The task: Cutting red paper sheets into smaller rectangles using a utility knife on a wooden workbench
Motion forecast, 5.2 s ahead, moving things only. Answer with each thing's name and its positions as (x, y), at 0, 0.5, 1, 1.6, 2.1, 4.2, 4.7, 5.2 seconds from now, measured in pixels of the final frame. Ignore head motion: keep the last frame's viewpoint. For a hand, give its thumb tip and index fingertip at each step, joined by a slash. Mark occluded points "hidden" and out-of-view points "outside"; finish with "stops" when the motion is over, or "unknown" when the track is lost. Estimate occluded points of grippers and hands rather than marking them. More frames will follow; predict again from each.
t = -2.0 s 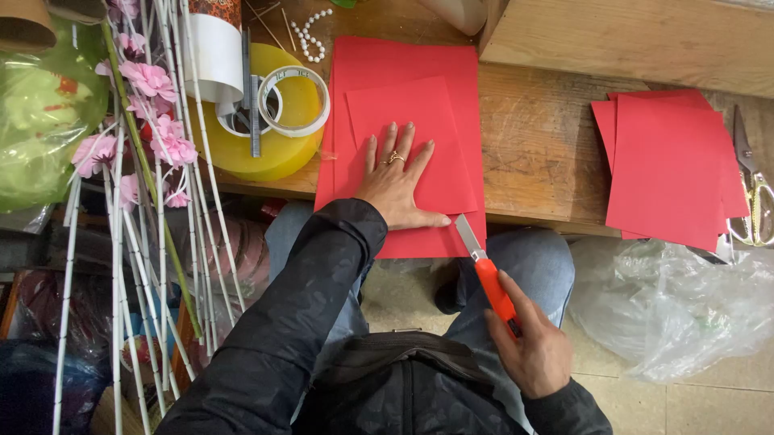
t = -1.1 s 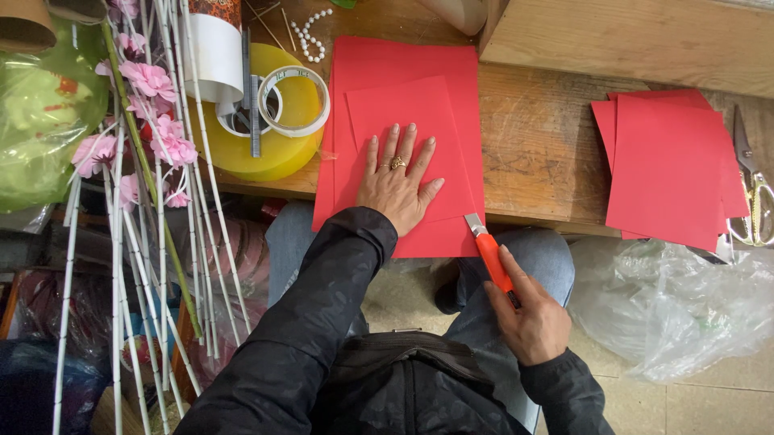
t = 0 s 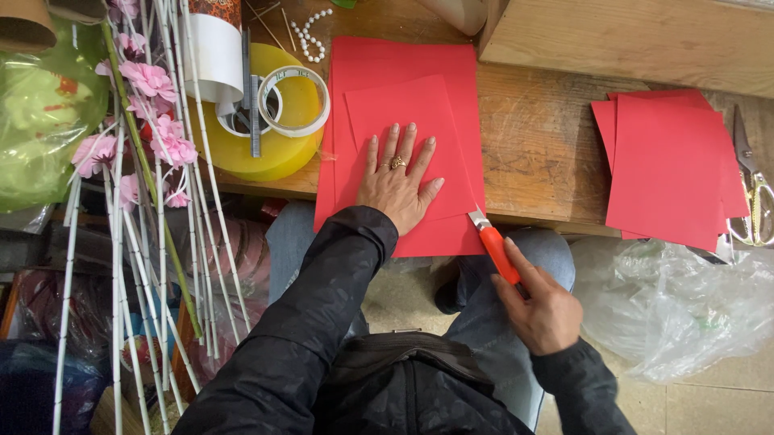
orange utility knife: (496, 248) (494, 226) (485, 190) (472, 145) (470, 101) (513, 95) stops
left hand: (441, 182)/(433, 138) (441, 183)/(433, 140) (441, 183)/(433, 140) (441, 183)/(433, 139) (441, 183)/(432, 139) (405, 184)/(421, 131) (403, 186)/(419, 133) (402, 188)/(416, 136)
right hand: (496, 281)/(508, 242) (495, 257)/(504, 218) (485, 216)/(495, 178) (475, 172)/(483, 135) (473, 130)/(483, 94) unknown

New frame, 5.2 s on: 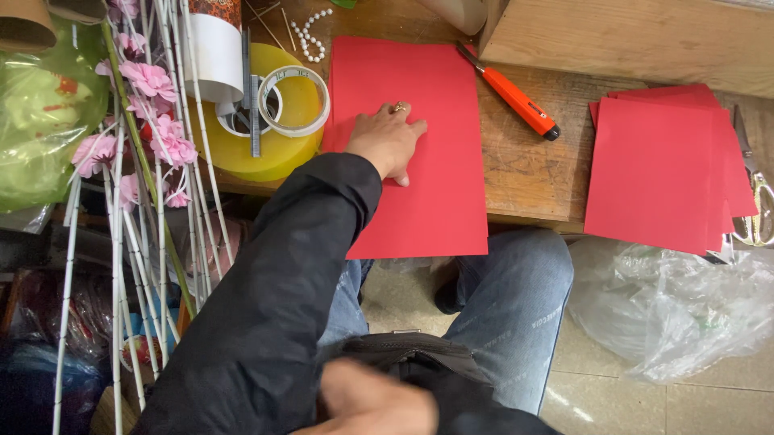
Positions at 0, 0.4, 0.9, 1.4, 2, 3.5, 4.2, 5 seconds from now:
red paper sheet: (421, 151) (421, 151) (409, 147) (409, 145) (478, 175) (345, 78) (445, 162) (430, 186)
stack of large red paper sheets: (401, 62) (401, 62) (401, 62) (401, 62) (401, 62) (424, 199) (394, 96) (394, 96)
left hand: (402, 187)/(416, 135) (407, 184)/(406, 135) (384, 259)/(375, 213) (383, 241)/(380, 227) (464, 242)/(446, 231) (228, 128)/(239, 122) (378, 210)/(378, 184) (380, 181)/(380, 174)
right hand: (296, 433)/(272, 428) (473, 230)/(513, 209) (464, 230)/(489, 208) (522, 226)/(522, 215) (513, 247)/(528, 231) (443, 233)/(440, 243) (537, 209)/(552, 147) (429, 232)/(473, 150)

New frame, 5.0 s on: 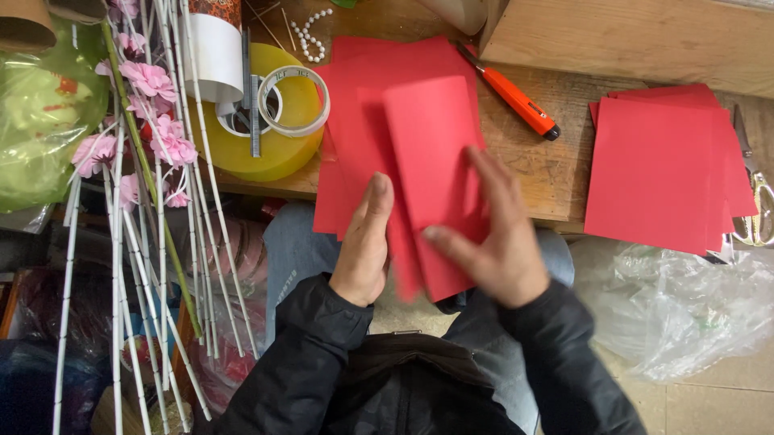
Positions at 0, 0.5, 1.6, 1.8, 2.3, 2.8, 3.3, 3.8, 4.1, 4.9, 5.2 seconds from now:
red paper sheet: (429, 187) (449, 220) (449, 230) (449, 230) (429, 217) (423, 217) (423, 203) (427, 190) (427, 178) (447, 187) (450, 195)
left hand: (379, 182)/(379, 175) (422, 194)/(427, 205) (417, 197)/(426, 229) (418, 197)/(420, 235) (380, 182)/(382, 220) (370, 175)/(378, 198) (365, 162)/(376, 179) (365, 156)/(376, 165) (366, 138)/(381, 143) (388, 156)/(400, 164) (392, 170)/(403, 181)
right hand: (428, 233)/(472, 151) (461, 196)/(499, 129) (460, 198)/(506, 149) (458, 199)/(506, 150) (474, 225)/(475, 205) (475, 220)/(489, 220) (475, 223)/(485, 236) (478, 233)/(489, 250) (476, 239)/(489, 253) (511, 168)/(513, 181) (522, 150)/(520, 159)

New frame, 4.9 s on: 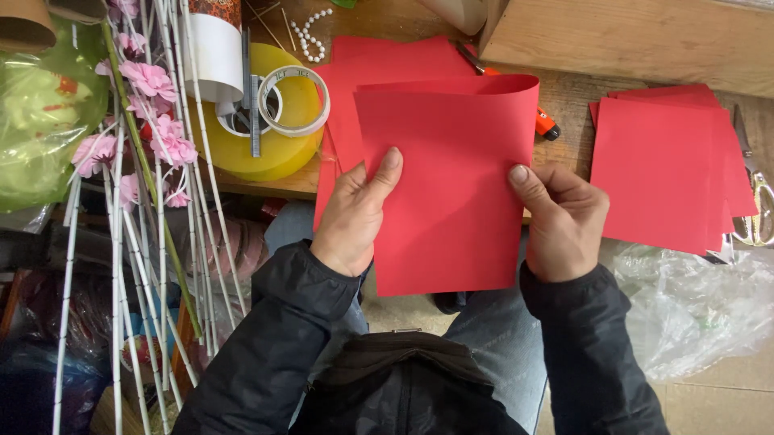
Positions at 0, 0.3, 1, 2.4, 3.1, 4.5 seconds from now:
orange utility knife: (544, 122) (544, 122) (544, 122) (481, 271) (470, 259) (477, 245)
red paper sheet: (447, 187) (451, 195) (445, 205) (412, 131) stops
left hand: (389, 156)/(400, 165) (392, 170)/(404, 181) (392, 178)/(400, 190) (435, 211)/(423, 151) (442, 169)/(431, 138) (443, 158)/(435, 122)
right hand: (512, 169)/(513, 181) (522, 151)/(520, 160) (531, 112)/(527, 129) (478, 309)/(496, 267) (458, 285)/(485, 247) (470, 272)/(487, 235)

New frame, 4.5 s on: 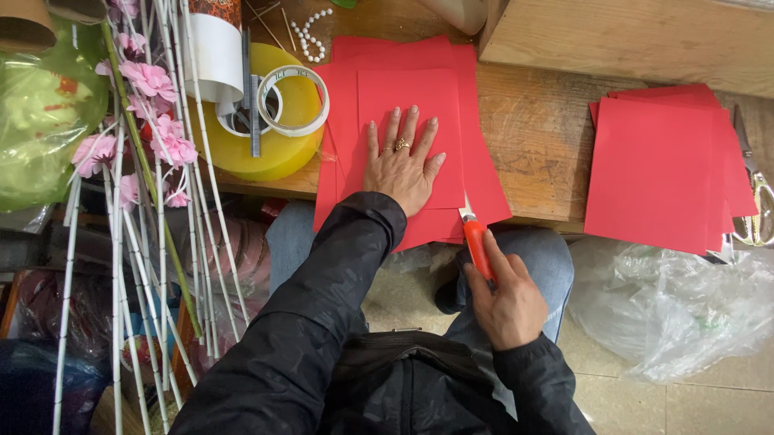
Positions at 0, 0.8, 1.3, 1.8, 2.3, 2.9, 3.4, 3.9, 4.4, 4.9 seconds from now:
orange utility knife: (476, 244) (477, 203) (475, 165) (471, 128) (498, 103) (510, 116) stops
red paper sheet: (414, 133) (414, 133) (414, 133) (414, 133) (414, 133) (420, 130) (668, 160) (651, 174) stops
stack of large red paper sheets: (481, 181) (481, 181) (481, 181) (481, 181) (481, 181) (481, 181) (481, 181) (481, 181) (411, 139) (417, 157)
left hand: (442, 157)/(434, 121) (443, 158)/(435, 122) (443, 158)/(435, 123) (444, 159)/(436, 122) (443, 158)/(435, 121) (431, 144)/(412, 109) (439, 259)/(421, 181) (422, 258)/(417, 199) (431, 256)/(416, 195) (377, 205)/(335, 171)
right hand: (469, 271)/(486, 234) (471, 226)/(488, 192) (467, 187)/(484, 152) (465, 151)/(480, 117) (497, 131)/(522, 98) (445, 167)/(455, 165) (740, 196)/(758, 188) (502, 241)/(518, 221) (487, 201)/(493, 203) (485, 234)/(506, 221)

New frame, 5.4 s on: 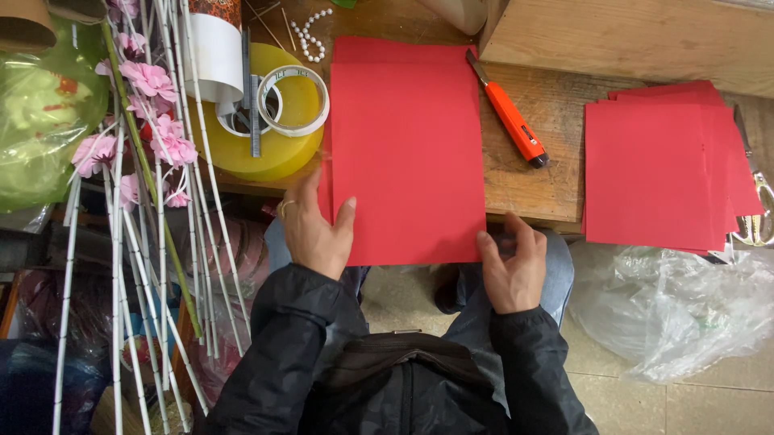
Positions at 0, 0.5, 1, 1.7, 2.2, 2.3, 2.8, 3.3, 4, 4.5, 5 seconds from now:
stack of large red paper sheets: (408, 157) (405, 152) (435, 193) (496, 75) (431, 162) (421, 172) (430, 156) (435, 154) (444, 154) stops
left hand: (352, 198)/(317, 165) (359, 189)/(329, 177) (410, 279)/(411, 261) (410, 104)/(390, 59) (381, 163)/(373, 142) (375, 169)/(368, 152) (367, 118)/(353, 124) (360, 156)/(378, 141) (402, 179)/(388, 151) (400, 180)/(388, 153) (409, 182)/(389, 151)
right hand: (482, 234)/(511, 216) (469, 217)/(482, 205) (489, 239)/(493, 221) (525, 103)/(554, 71) (481, 156)/(503, 128) (472, 167)/(506, 126) (370, 247)/(418, 190) (409, 239)/(424, 196) (400, 245)/(425, 227) (418, 232)/(418, 230) (426, 232)/(431, 229)

